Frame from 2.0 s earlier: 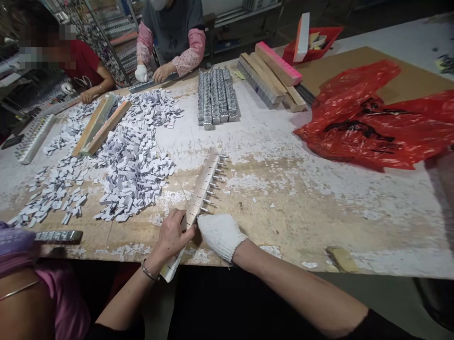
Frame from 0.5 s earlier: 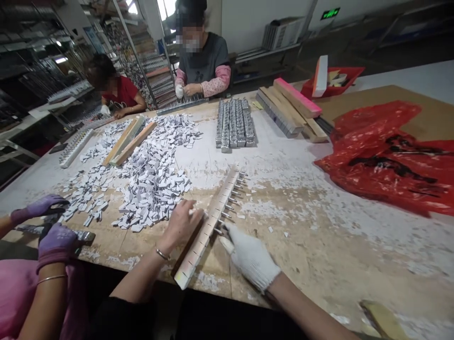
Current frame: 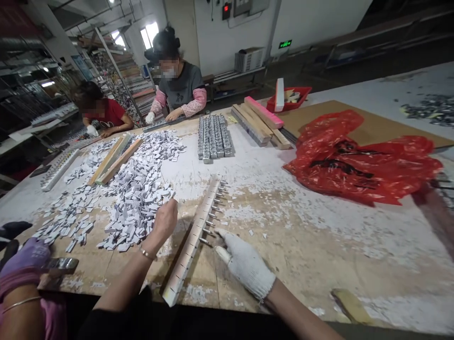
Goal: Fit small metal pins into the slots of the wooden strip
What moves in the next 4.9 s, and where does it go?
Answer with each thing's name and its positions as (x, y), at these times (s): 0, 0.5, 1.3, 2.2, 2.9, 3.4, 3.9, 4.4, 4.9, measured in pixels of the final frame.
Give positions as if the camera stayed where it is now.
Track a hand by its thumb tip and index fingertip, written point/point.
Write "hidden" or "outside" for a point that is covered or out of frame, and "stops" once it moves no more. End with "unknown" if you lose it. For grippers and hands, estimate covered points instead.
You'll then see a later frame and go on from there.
slotted wooden strip: (193, 238) (193, 238) (193, 238) (197, 234) (199, 225) (199, 225) (199, 225) (199, 225) (201, 220)
white-handled hand tool: (221, 252) (218, 281) (221, 296) hidden (209, 250) (218, 259) (215, 273) (212, 288) hidden
small metal pin: (174, 195) (205, 269) (206, 288) hidden hidden hidden hidden hidden hidden
small metal pin: hidden hidden hidden hidden hidden (139, 212) (200, 276) (202, 277) (200, 258)
left hand: (177, 207)/(180, 211) (203, 270)/(202, 276) (203, 282)/(199, 291) (195, 254)/(189, 251) (175, 232)/(175, 231) (152, 220)/(156, 224) (196, 274)/(192, 281) (199, 273)/(201, 280) (195, 249)/(188, 248)
right hand: (219, 247)/(214, 231) (215, 276)/(214, 278) (212, 288)/(220, 298) unknown

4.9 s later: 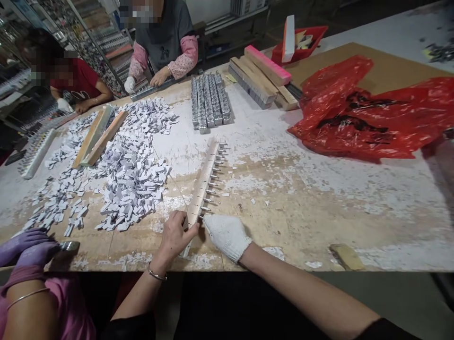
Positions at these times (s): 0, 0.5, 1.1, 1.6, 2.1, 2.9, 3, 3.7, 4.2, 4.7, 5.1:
white-handled hand tool: hidden hidden (219, 230) (205, 250) (206, 245) (207, 238) (207, 237) (209, 228) (212, 234) (214, 251) (221, 263)
small metal pin: (201, 231) (199, 218) hidden hidden hidden hidden hidden hidden hidden hidden hidden
small metal pin: hidden hidden hidden (190, 242) (200, 267) (200, 228) (200, 228) hidden hidden hidden hidden
small metal pin: hidden hidden hidden hidden hidden hidden hidden hidden (163, 207) (201, 244) (207, 260)
left hand: (195, 223)/(189, 223) (196, 226)/(188, 226) (153, 201)/(158, 203) (189, 244)/(189, 247) (197, 270)/(195, 273) (182, 222)/(187, 224) (184, 220)/(188, 226) (166, 207)/(171, 206) (164, 208)/(166, 208) (195, 245)/(195, 251) (201, 259)/(198, 263)

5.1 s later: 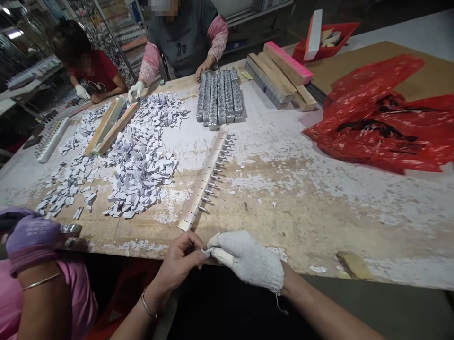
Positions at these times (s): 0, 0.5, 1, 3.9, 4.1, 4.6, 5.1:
white-handled hand tool: (222, 256) (205, 223) hidden (221, 266) (215, 258) (203, 234) hidden
small metal pin: (209, 251) (199, 215) (198, 217) hidden hidden hidden hidden
small metal pin: hidden hidden hidden (204, 268) (201, 250) (196, 225) (194, 225)
left hand: (203, 250)/(200, 253) (182, 208)/(185, 207) (185, 205)/(190, 210) (196, 269)/(196, 265) (197, 249)/(198, 254) (189, 231)/(183, 222) (187, 231)/(183, 225)
right hand: (211, 250)/(214, 257) (209, 222)/(209, 224) (209, 225)/(207, 227) (206, 258)/(210, 262) (206, 251)/(210, 261) (208, 233)/(206, 233) (203, 235)/(201, 235)

